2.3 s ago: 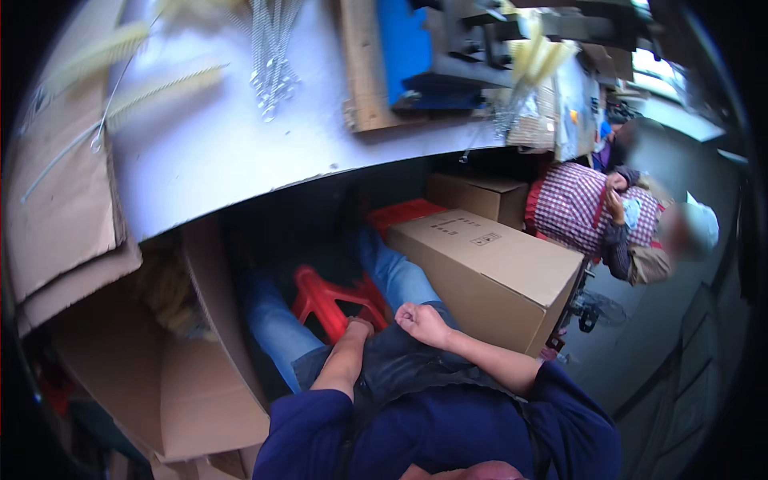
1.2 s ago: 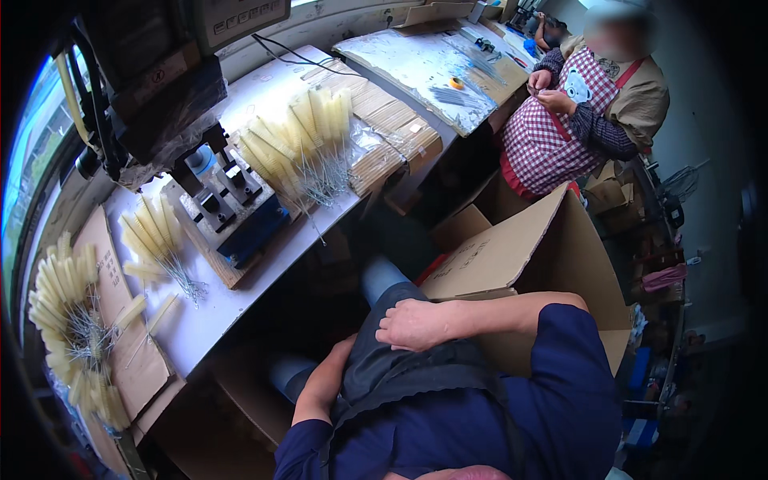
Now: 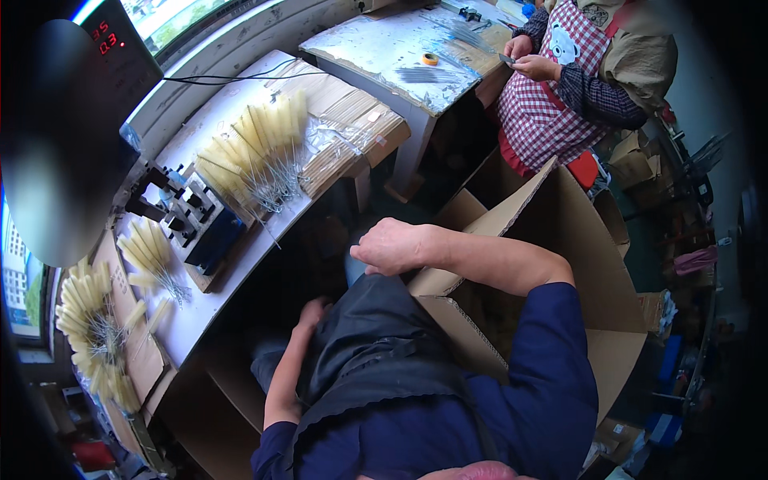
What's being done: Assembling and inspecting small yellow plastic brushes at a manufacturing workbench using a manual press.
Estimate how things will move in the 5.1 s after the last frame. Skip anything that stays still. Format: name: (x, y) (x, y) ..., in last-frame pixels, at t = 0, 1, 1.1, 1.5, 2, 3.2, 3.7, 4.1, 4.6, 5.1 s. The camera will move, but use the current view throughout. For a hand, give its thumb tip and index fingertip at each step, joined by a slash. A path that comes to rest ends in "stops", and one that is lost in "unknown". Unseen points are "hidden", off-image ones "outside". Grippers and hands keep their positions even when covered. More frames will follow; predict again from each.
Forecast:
yellow wire-handled brush: (134, 316) (134, 316) (134, 316) (134, 316) (134, 316) (134, 316) (134, 316) (134, 316) (125, 299) (149, 325)
left hand: (331, 306)/(330, 303) (222, 407)/(219, 403) (224, 416)/(221, 413) (251, 415)/(253, 413) (296, 394)/(300, 393) (308, 383)/(311, 382) (224, 402)/(222, 399) (142, 321)/(138, 315) (118, 320)/(116, 310) (150, 354)/(149, 348)
right hand: (374, 275)/(372, 258) (390, 256)/(387, 243) (391, 253)/(385, 241) (380, 253)/(370, 242) (361, 298)/(352, 285) (314, 294)/(305, 292) (317, 305)/(310, 297) (317, 268)/(321, 264) (316, 260)/(322, 257) (313, 259)/(320, 256)

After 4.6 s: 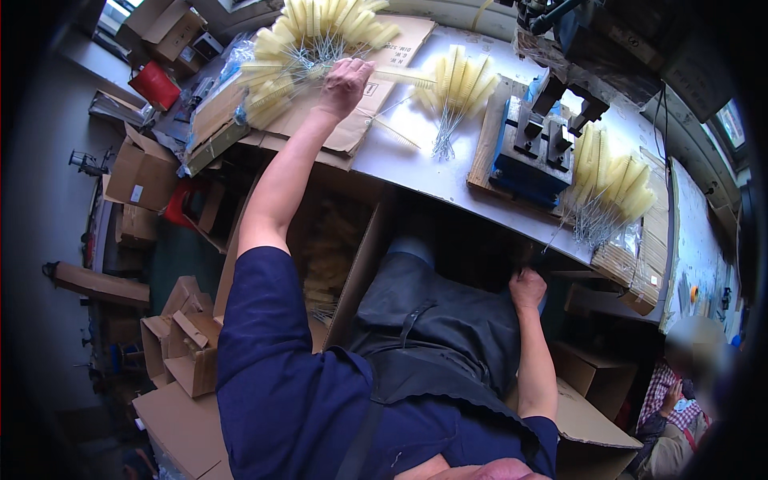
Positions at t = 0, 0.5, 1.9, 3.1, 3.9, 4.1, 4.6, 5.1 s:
small bunch of yellow brushes: (456, 90) (456, 90) (451, 81) (378, 88) (406, 112) (403, 111) hidden hidden
yellow wire-handled brush: (396, 76) (377, 112) hidden hidden hidden hidden hidden hidden
left hand: (365, 73)/(375, 67) (343, 124)/(349, 120) (433, 111)/(403, 93) (406, 108)/(410, 115) (439, 120)/(437, 116) (440, 117)/(439, 116) (441, 120)/(443, 125) (441, 119)/(446, 129)
right hand: (517, 270)/(521, 274) (518, 267)/(521, 272) (511, 267)/(509, 268) (516, 269)/(516, 273) (525, 279)/(529, 280) stops

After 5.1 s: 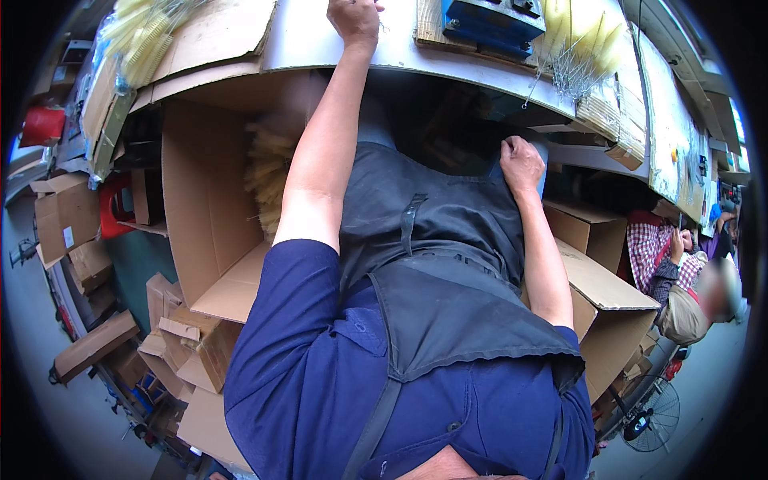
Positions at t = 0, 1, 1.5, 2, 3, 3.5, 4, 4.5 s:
small bunch of yellow brushes: hidden outside (454, 83) (442, 71) outside outside stops
yellow wire-handled brush: hidden hidden (510, 77) (606, 99) outside outside outside (539, 3)
left hand: outside (390, 37)/(392, 31) (473, 149)/(471, 157) (440, 91)/(444, 93) (370, 6)/(367, 2) stops
right hand: (506, 144)/(509, 146) (492, 98)/(488, 100) (486, 86)/(473, 81) (593, 93)/(565, 85) (502, 1)/(477, 8) outside outside (526, 15)/(503, 25)

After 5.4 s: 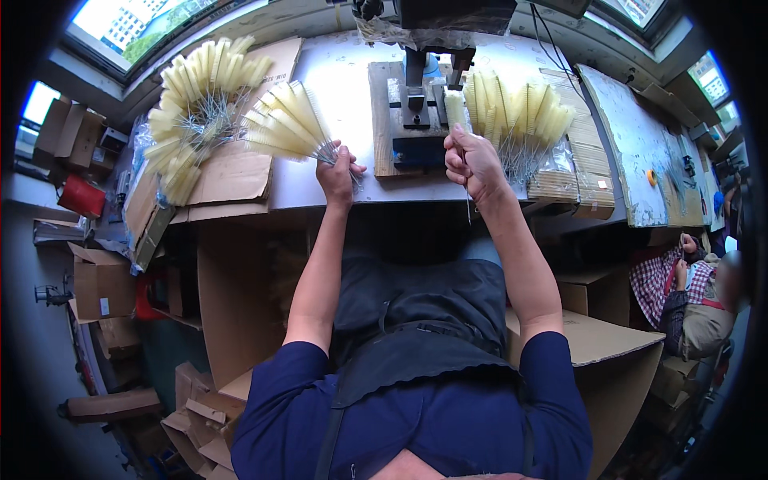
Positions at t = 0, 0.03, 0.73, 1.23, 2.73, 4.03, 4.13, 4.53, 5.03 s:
small bunch of yellow brushes: (290, 125) (290, 124) (290, 126) (288, 126) (333, 92) stops
large bunch of yellow brushes: (518, 118) (518, 118) (518, 118) (518, 118) (506, 114) (507, 101) (508, 102) (551, 140) (600, 152)
yellow wire-handled brush: (456, 116) (456, 115) (498, 133) (563, 135) (567, 127) hidden hidden hidden hidden
left hand: (344, 149)/(342, 142) (344, 148)/(341, 142) (344, 147)/(341, 140) (342, 149)/(339, 142) (489, 169)/(477, 139) (519, 122)/(514, 113) (520, 135)/(514, 125) (564, 209)/(546, 168) (567, 250)/(561, 196)
right hand: (457, 125)/(451, 144) (458, 125)/(451, 144) (494, 144)/(492, 158) (549, 137)/(547, 150) (503, 136)/(545, 133) (516, 131)/(509, 125) (511, 140)/(507, 127) (527, 191)/(527, 164) (570, 217)/(565, 186)

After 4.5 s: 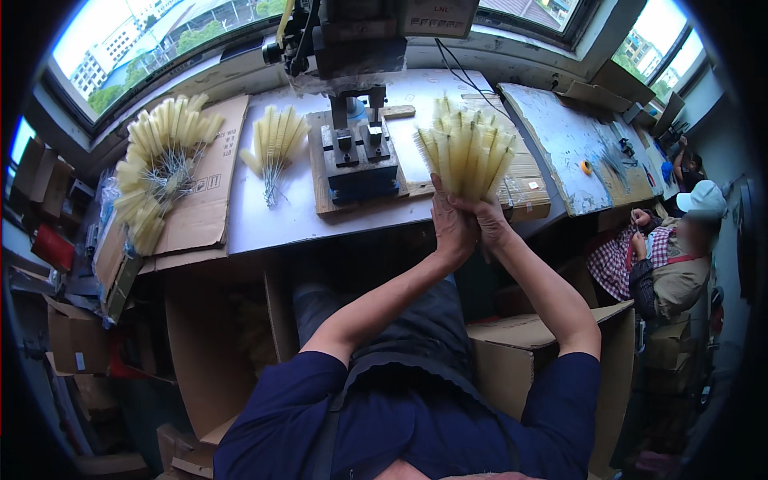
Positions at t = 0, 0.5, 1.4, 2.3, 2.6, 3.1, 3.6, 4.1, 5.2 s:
large bunch of yellow brushes: (468, 154) (503, 153) (458, 254) (433, 311) (370, 333) (364, 342) (372, 341) (390, 320) (553, 418)
left hand: (490, 210)/(464, 178) (500, 245)/(479, 197) (442, 242)/(449, 232) (390, 291)/(408, 289) (373, 278)/(387, 261) (370, 272)/(390, 257) (362, 293)/(390, 291) (312, 255)/(353, 243) (424, 258)/(426, 266)
right hand: (452, 202)/(450, 180) (492, 213)/(485, 189) (467, 317)/(447, 286) (500, 303)/(460, 297) (368, 405)/(322, 381) (353, 406)/(306, 377) (436, 375)/(409, 336) (398, 377)/(384, 342) (526, 416)/(526, 417)

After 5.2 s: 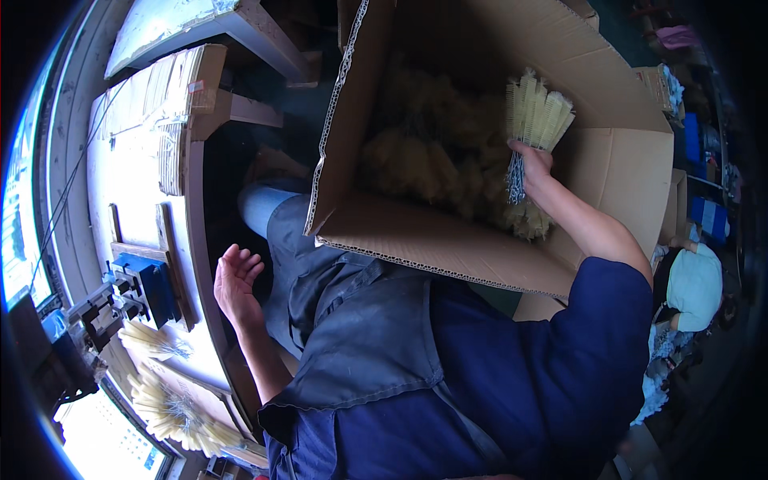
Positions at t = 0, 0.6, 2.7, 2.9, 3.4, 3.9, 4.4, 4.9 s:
small bunch of yellow brushes: (150, 341) (150, 341) (150, 341) (150, 341) (150, 341) (150, 341) (151, 339) (166, 418)
large bunch of yellow brushes: (535, 122) (535, 133) (528, 143) (528, 143) hidden hidden hidden hidden
left hand: (220, 263)/(236, 248) (243, 255)/(258, 248) (268, 225)/(278, 219) (252, 247)/(259, 238) (249, 332)/(248, 322) (203, 374)/(202, 372) (175, 324)/(175, 345) (176, 386)/(178, 385)
right hand: (510, 146)/(514, 143) (514, 148)/(520, 150) (503, 206)/(511, 195) (495, 114)/(503, 119) (338, 41)/(375, 47) (262, 245)/(259, 239) (281, 311)/(274, 305) (289, 307)/(282, 298)

